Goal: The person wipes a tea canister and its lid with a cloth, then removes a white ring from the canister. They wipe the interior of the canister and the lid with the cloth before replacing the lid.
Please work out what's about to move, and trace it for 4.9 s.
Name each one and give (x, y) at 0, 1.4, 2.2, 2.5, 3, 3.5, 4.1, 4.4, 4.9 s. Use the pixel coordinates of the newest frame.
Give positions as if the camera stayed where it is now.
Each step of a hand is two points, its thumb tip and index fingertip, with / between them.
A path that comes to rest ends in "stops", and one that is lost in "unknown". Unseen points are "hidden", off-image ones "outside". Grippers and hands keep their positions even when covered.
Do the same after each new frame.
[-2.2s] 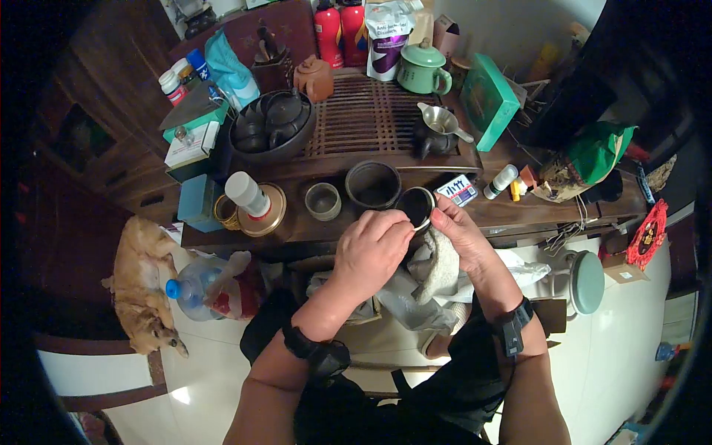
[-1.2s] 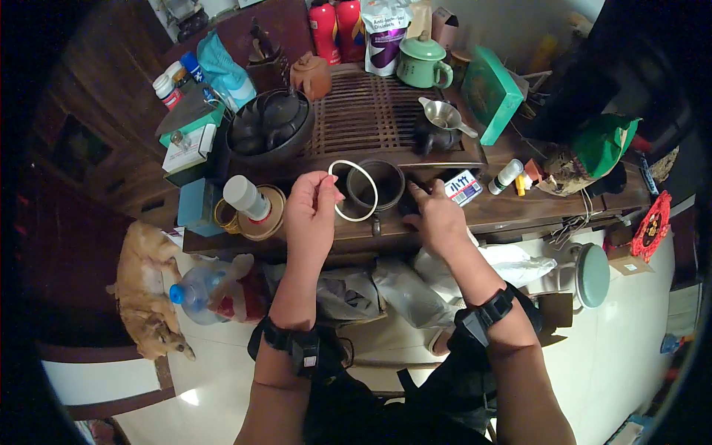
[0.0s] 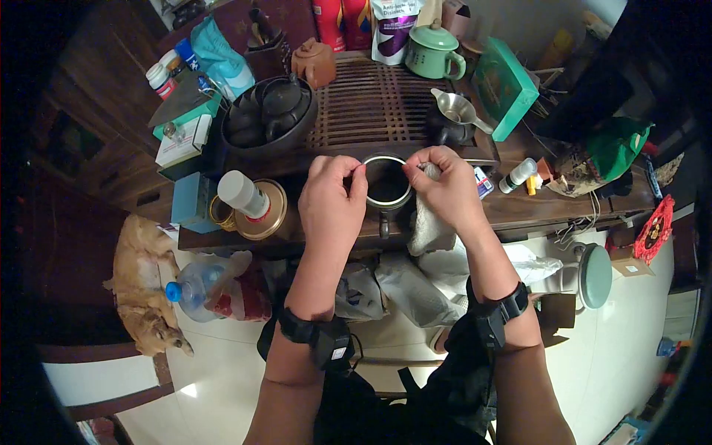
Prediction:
white sealing ring: (386, 180) (384, 174) (388, 165) (386, 182) (384, 190) stops
white and green cloth: (431, 220) (424, 218) (442, 219) (445, 224) (442, 231) (441, 234) stops
left hand: (361, 169)/(355, 169) (369, 159)/(363, 156) (374, 172)/(374, 165) (370, 193)/(372, 189) (375, 201)/(373, 195) (377, 203)/(378, 196) (377, 208)/(378, 201) stops
right hand: (410, 167)/(415, 164) (403, 155)/(412, 158) (416, 179)/(409, 168) (417, 193)/(409, 182) (407, 203)/(401, 192) (407, 204)/(401, 195) (408, 209)/(400, 204) stops

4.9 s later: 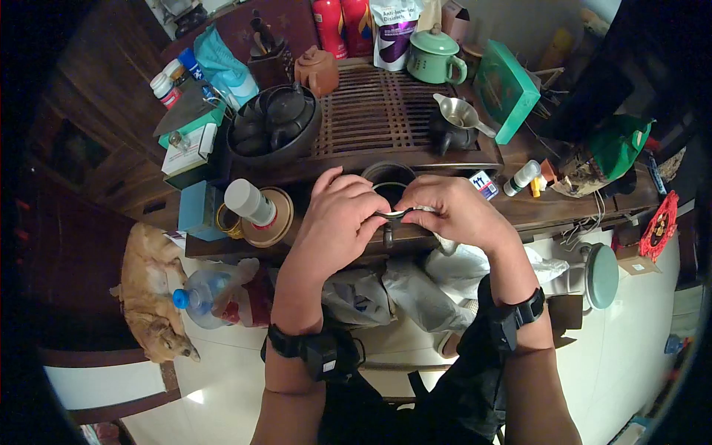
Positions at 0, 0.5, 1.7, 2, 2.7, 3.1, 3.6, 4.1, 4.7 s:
white and green cloth: (446, 243) (446, 243) (446, 249) (436, 250) (434, 245) (431, 241) (435, 252) stops
dark handled tea canister: (389, 194) (389, 194) (391, 197) (387, 200) (386, 213) (386, 217) (387, 208) stops
left hand: (381, 219)/(384, 209) (382, 221)/(380, 211) (388, 228)/(385, 211) (375, 220)/(366, 179) (370, 211)/(355, 163) (371, 208)/(357, 163) (369, 210)/(358, 163) (364, 212)/(357, 169) (364, 214)/(360, 171)

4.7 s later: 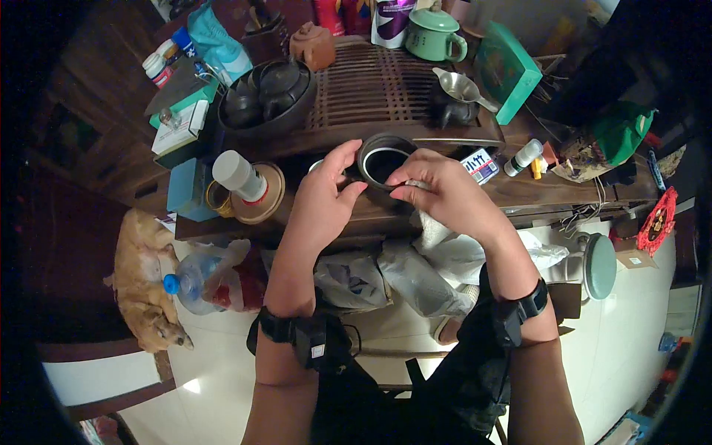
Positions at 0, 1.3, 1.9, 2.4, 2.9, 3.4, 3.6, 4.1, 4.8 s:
white sealing ring: (386, 167) (387, 164) (384, 158) (347, 144) (322, 140) (343, 145) (341, 145) (348, 146) (350, 153)
dark round lid: hidden hidden hidden (431, 177) (431, 177) (432, 178) (432, 176) (438, 160) (395, 149)
white and green cloth: (432, 229) (430, 227) (432, 209) (451, 196) (483, 218) (465, 227) (464, 225) (474, 210) (444, 203)
left hand: (359, 188)/(356, 142) (381, 192)/(376, 178) (370, 166)/(366, 158) (330, 135)/(332, 123) (312, 132)/(311, 117) (335, 139)/(338, 124) (336, 137)/(340, 124) (343, 143)/(348, 132) (345, 150)/(348, 138)
right hand: (399, 195)/(395, 182) (399, 189)/(398, 181) (407, 160)/(408, 153) (438, 125)/(432, 120) (451, 178)/(457, 162) (431, 191)/(445, 170) (434, 185)/(450, 166) (447, 165)/(454, 153) (401, 165)/(420, 134)

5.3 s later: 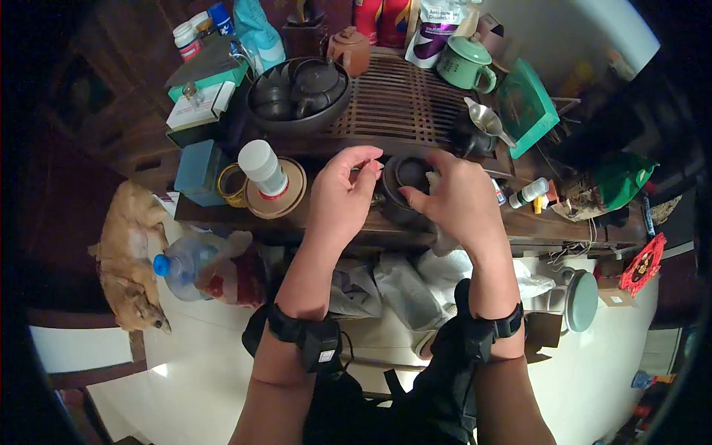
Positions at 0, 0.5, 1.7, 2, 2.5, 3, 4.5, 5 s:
white sealing ring: (375, 167) (379, 167) (422, 174) (402, 165) (369, 146) (375, 152) (410, 103) (410, 103)
dark round lid: (411, 178) (412, 177) (450, 169) (470, 158) (491, 159) (467, 190) (484, 199) (484, 199)
white and green cloth: (444, 237) (445, 239) (445, 251) (456, 245) (483, 241) (476, 246) (478, 239) (483, 239)
left hand: (372, 165)/(376, 153) (376, 165)/(378, 153) (437, 198)/(433, 143) (413, 168)/(397, 125) (371, 158)/(370, 132) (383, 157)/(383, 140) (406, 192)/(375, 180) (390, 199)/(382, 207)
right hand: (411, 193)/(433, 174) (412, 193)/(436, 180) (457, 163)/(439, 174) (481, 151)/(461, 161) (489, 159)/(479, 166) (446, 201)/(470, 194) (472, 168)/(474, 177) (477, 169)/(475, 179)

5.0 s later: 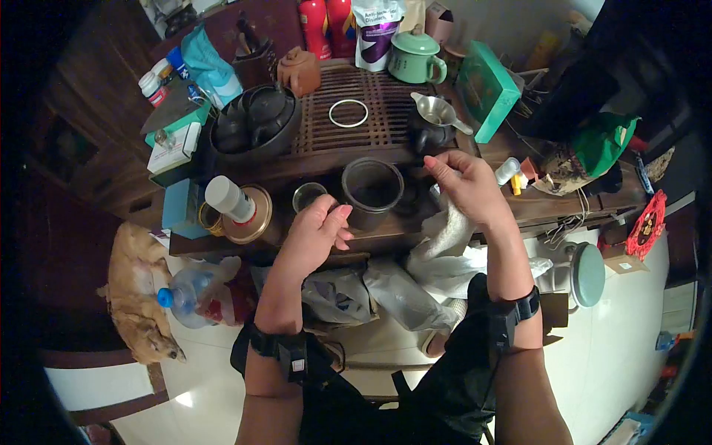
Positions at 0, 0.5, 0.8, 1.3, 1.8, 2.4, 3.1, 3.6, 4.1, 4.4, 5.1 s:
white and green cloth: (446, 233) (454, 232) (454, 231) (451, 198) (390, 162) (387, 224) (449, 214) (477, 199) (425, 235) (378, 244) (368, 242)
dark handled tea canister: (370, 195) (391, 194) (387, 191) (362, 169) (354, 164) (361, 172) (351, 166) (368, 180) (305, 157) (296, 151) (312, 151)
dark tea infuser insert: (373, 185) (396, 203) (393, 199) (380, 177) (380, 169) (391, 173) (450, 137) (477, 129) (406, 176) (368, 191) (354, 199)
left hand: (346, 209)/(343, 217) (357, 215)/(343, 207) (355, 215)/(341, 209) (349, 203)/(324, 198) (356, 197)/(333, 198) (367, 206)/(341, 200) (314, 192)/(306, 198) (329, 224)/(313, 214) (261, 194)/(271, 188) (248, 192)/(252, 174) (267, 185)/(277, 183)
right hand: (426, 163)/(430, 173) (448, 147)/(437, 163) (461, 143)/(444, 161) (472, 197)/(472, 140) (383, 215)/(390, 177) (376, 235)/(379, 187) (460, 188)/(467, 152) (487, 168)/(493, 144) (418, 220)/(420, 185) (371, 232)/(364, 208) (357, 222)/(353, 198)

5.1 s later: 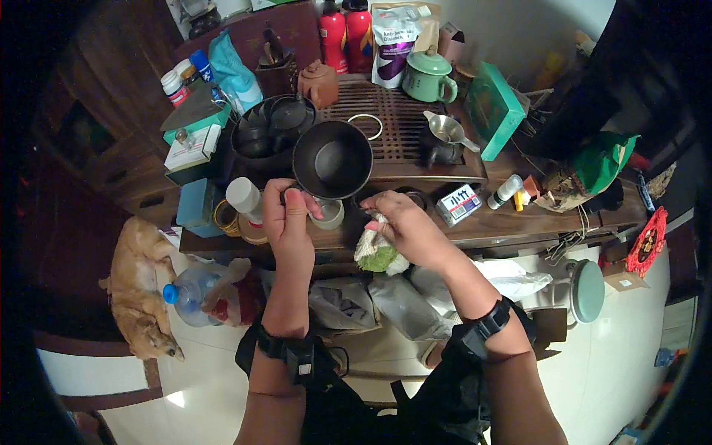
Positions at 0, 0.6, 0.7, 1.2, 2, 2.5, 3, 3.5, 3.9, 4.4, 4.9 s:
white and green cloth: (379, 248) (372, 245) (374, 245) (406, 220) (410, 191) (396, 249) (482, 219) (427, 226) (419, 250) (411, 275) (404, 295)
dark handled tea canister: (333, 160) (350, 165) (356, 169) (359, 170) (370, 174) (388, 185) (345, 165) (370, 171) (401, 188) (386, 204) (396, 220)
left hand: (292, 188)/(300, 187) (315, 191)/(322, 193) (324, 192)/(331, 197) (329, 195)/(337, 196) (357, 208)/(340, 205) (391, 231)/(367, 219) (324, 212)/(303, 208) (375, 228)/(345, 216) (412, 255)/(397, 232) (374, 213)/(355, 180) (373, 241)/(372, 193)
right hand: (370, 229)/(367, 207) (371, 237)/(359, 222) (374, 240)/(361, 220) (411, 206)/(411, 189) (420, 217)/(426, 171) (409, 240)/(397, 220) (493, 202)/(492, 173) (444, 240)/(428, 202) (415, 234)/(407, 218) (388, 246)/(371, 217) (416, 280)/(389, 216)

